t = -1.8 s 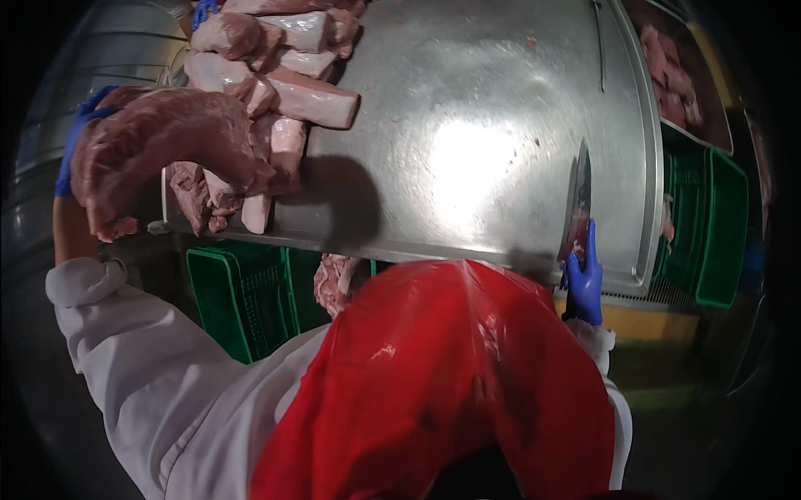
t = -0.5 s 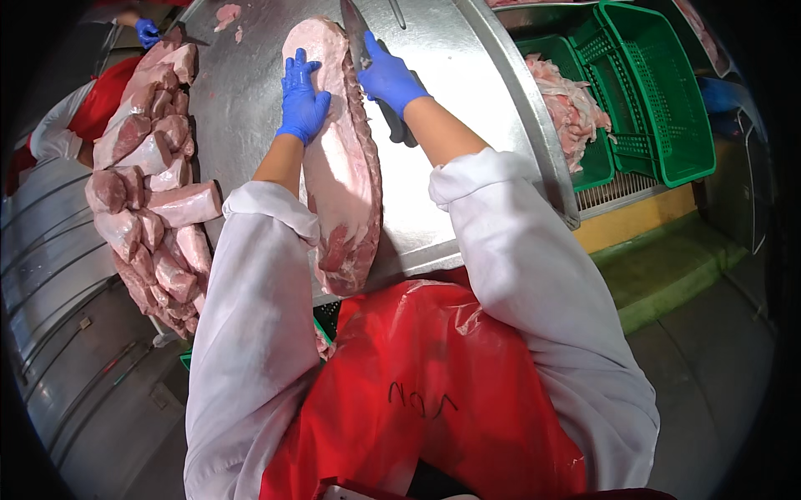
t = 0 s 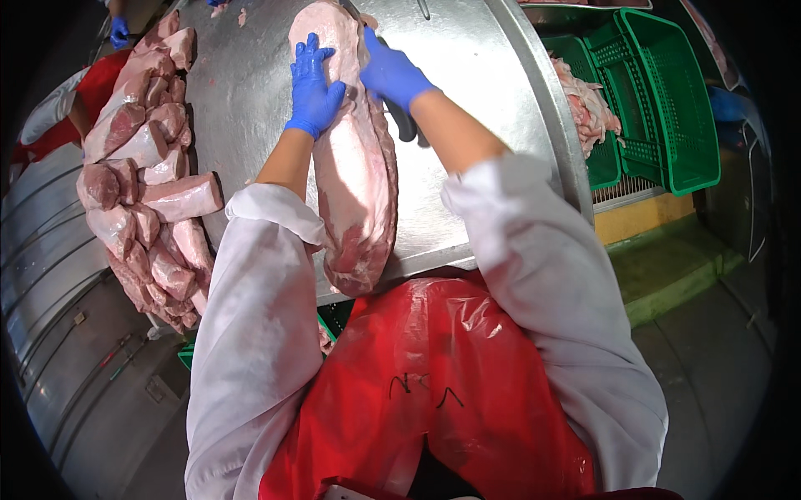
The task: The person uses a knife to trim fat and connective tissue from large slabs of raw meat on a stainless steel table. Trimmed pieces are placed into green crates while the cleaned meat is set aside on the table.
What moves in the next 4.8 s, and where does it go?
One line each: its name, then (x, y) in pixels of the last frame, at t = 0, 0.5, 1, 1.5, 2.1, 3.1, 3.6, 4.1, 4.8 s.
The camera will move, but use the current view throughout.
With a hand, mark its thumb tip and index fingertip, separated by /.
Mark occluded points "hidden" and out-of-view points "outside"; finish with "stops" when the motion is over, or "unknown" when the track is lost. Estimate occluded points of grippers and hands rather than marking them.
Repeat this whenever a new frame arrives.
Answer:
black-handled butcher knife: (376, 69) (377, 114) (395, 157) (433, 294) (557, 215) (299, 232) (327, 285) (323, 290) (285, 147)
large pork loin slab: (350, 150) (355, 142) (354, 131) (336, 97) (312, 157) (324, 153) (324, 153) (324, 153) (332, 162)
long ridged strip of meat: hidden hidden hidden hidden (389, 145) (179, 316) (227, 384) (255, 415) hidden
left hand: (341, 81)/(333, 49) (328, 44)/(314, 23) (357, 144)/(338, 112) (347, 109)/(307, 87) (275, 151)/(285, 130) (79, 363)/(73, 356) unknown
right hand: (368, 76)/(375, 32) (384, 127)/(381, 80) (393, 167)/(392, 121) (461, 329)/(454, 286) (557, 250)/(571, 192) (306, 243)/(280, 217) (338, 281)/(303, 277) (340, 296)/(300, 280) (298, 149)/(261, 134)

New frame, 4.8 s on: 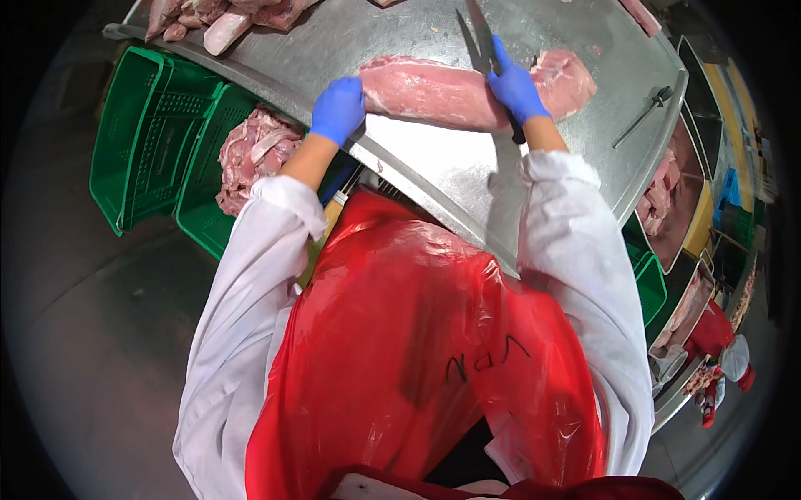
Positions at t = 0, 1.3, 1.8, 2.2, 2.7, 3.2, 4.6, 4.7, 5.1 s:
black-handled butcher knife: (488, 60) (402, 104) (614, 184) (603, 210) (565, 135) (511, 144) (539, 236) (540, 246) (555, 196)
large pork loin slab: (466, 97) (452, 96) (490, 122) (506, 129) (520, 95) stops
left hand: (363, 95)/(356, 92) (348, 33)/(349, 24) (306, 126)/(302, 93) (436, 117)/(468, 79) (444, 91)/(446, 52) (423, 95)/(413, 79) (479, 141)/(479, 153) (464, 137)/(464, 146) (277, 121)/(271, 114)
right hand: (491, 72)/(495, 37) (455, 108)/(412, 92) (597, 200)/(626, 182) (584, 223)/(615, 210) (560, 159)/(578, 128) (529, 163)/(520, 123) (545, 282)/(549, 238) (547, 291)/(553, 252) (544, 232)/(570, 204)

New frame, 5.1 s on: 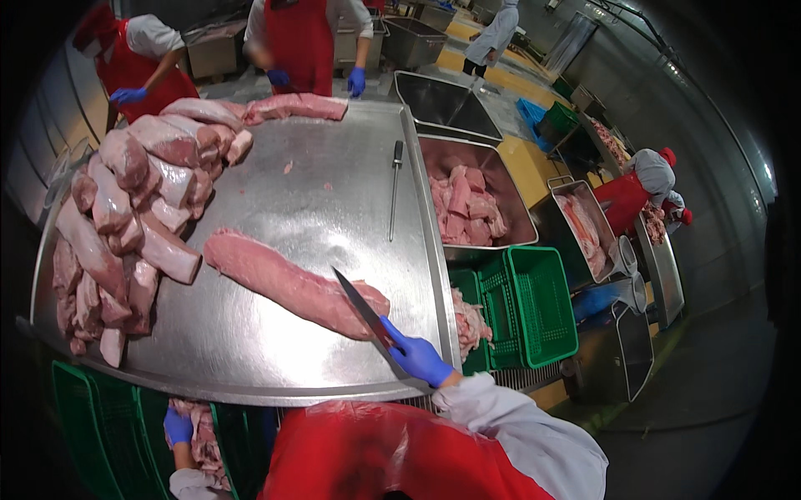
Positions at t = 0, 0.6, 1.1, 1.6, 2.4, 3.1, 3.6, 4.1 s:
black-handled butcher knife: (373, 322) (454, 356) (486, 359) (472, 345) (455, 349) (374, 317) (348, 355) (325, 348)
large pork loin slab: (295, 287) (302, 278) (340, 286) (306, 325) (320, 332) (321, 325) (312, 322) (296, 332)
long thin strip of fatty meat: hidden hidden hidden hidden hidden hidden (355, 299) (328, 313)
left hand: (187, 401)/(181, 397) (358, 317)/(368, 277) (367, 282)/(372, 231) (229, 326)/(228, 307) (373, 332)/(369, 330) (369, 303)/(362, 305) (366, 283)/(363, 286) (360, 275)/(361, 281)
right hand: (390, 349)/(386, 316) (449, 380)/(468, 351) (476, 386)/(498, 360) (466, 370)/(483, 341) (449, 371)/(465, 344) (369, 333)/(380, 303) (342, 365)/(359, 331) (321, 356)/(337, 323)

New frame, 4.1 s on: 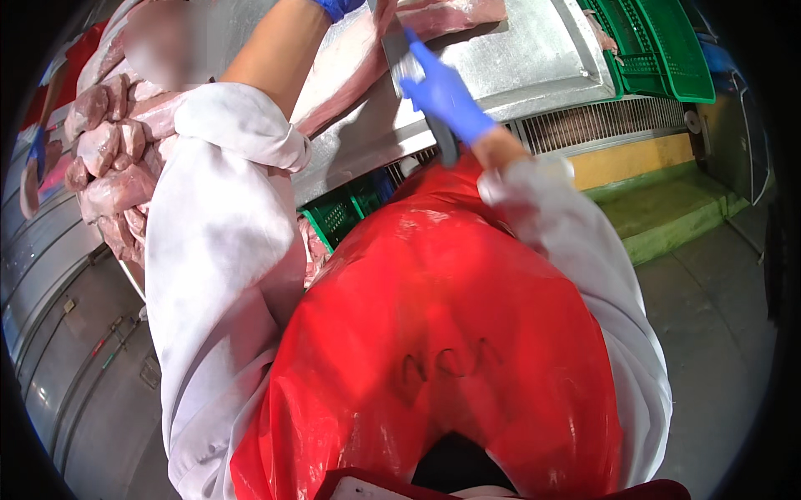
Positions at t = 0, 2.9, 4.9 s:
black-handled butcher knife: (405, 69) (258, 150) (576, 45)
large pork loin slab: (350, 62) (375, 58) (375, 58)
long thin strip of fatty meat: (382, 12) hidden outside
right hand: (404, 82)/(408, 31) (281, 168)/(259, 133) (576, 81)/(583, 51)

